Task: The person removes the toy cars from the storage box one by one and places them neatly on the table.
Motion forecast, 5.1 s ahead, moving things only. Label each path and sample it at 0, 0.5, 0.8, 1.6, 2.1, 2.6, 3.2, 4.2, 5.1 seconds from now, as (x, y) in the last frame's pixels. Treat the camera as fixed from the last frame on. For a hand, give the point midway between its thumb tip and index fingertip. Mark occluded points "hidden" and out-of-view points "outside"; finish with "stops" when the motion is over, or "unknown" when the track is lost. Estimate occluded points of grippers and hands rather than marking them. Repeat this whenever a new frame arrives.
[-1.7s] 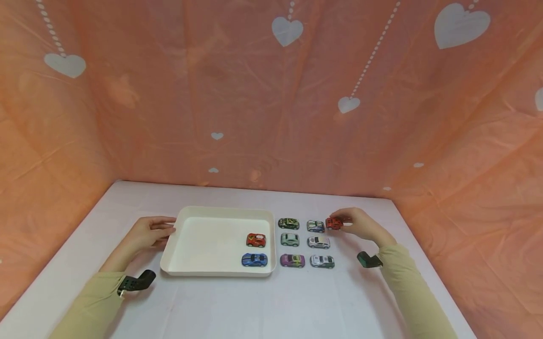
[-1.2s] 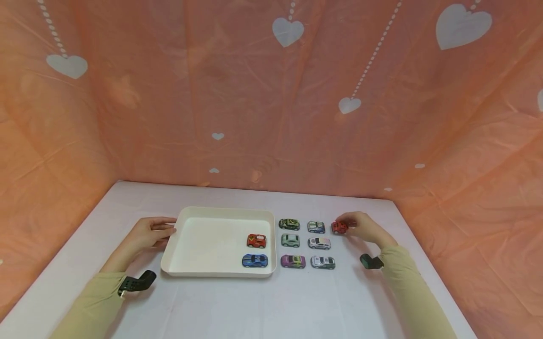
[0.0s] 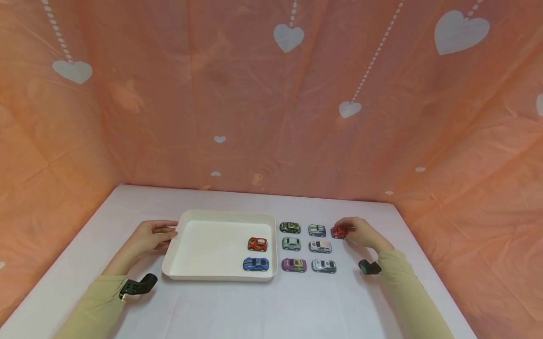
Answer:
right hand: (339, 232) (339, 233) (339, 231) (315, 218) (290, 217) (269, 226) (256, 235) (251, 242) (252, 245)

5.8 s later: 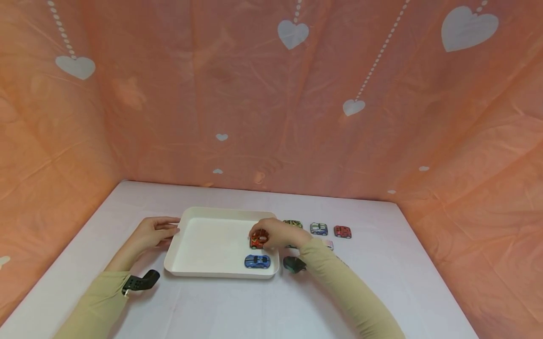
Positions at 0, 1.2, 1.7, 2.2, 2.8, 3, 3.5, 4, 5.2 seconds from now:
orange-red toy car with white markings: (260, 241) (293, 230) (322, 233) (342, 241) (347, 246) stops
right hand: (253, 243) (286, 233) (315, 235) (335, 243) (341, 247) (341, 247) (343, 248) (343, 247) (321, 229)

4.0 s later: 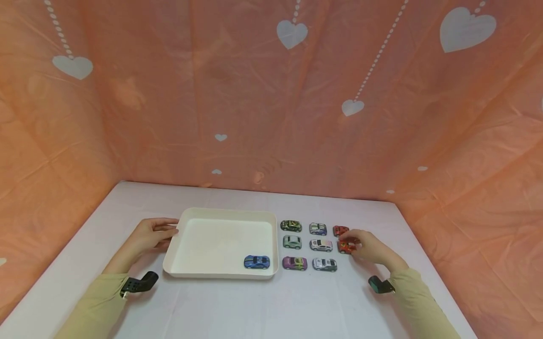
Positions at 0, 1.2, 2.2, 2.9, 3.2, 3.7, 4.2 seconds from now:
right hand: (342, 247) (320, 230) (257, 244) (250, 259) (251, 261) stops

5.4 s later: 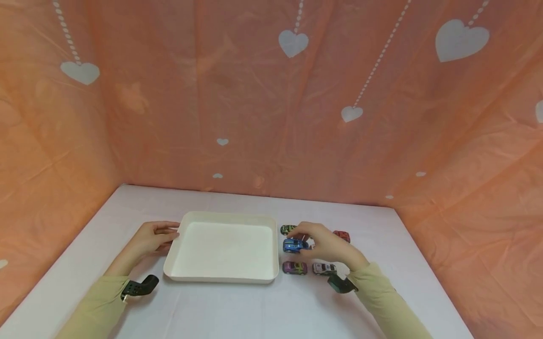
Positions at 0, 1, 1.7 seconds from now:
blue toy car: (295, 245) (346, 264) (352, 269)
right hand: (289, 247) (341, 266) (347, 270)

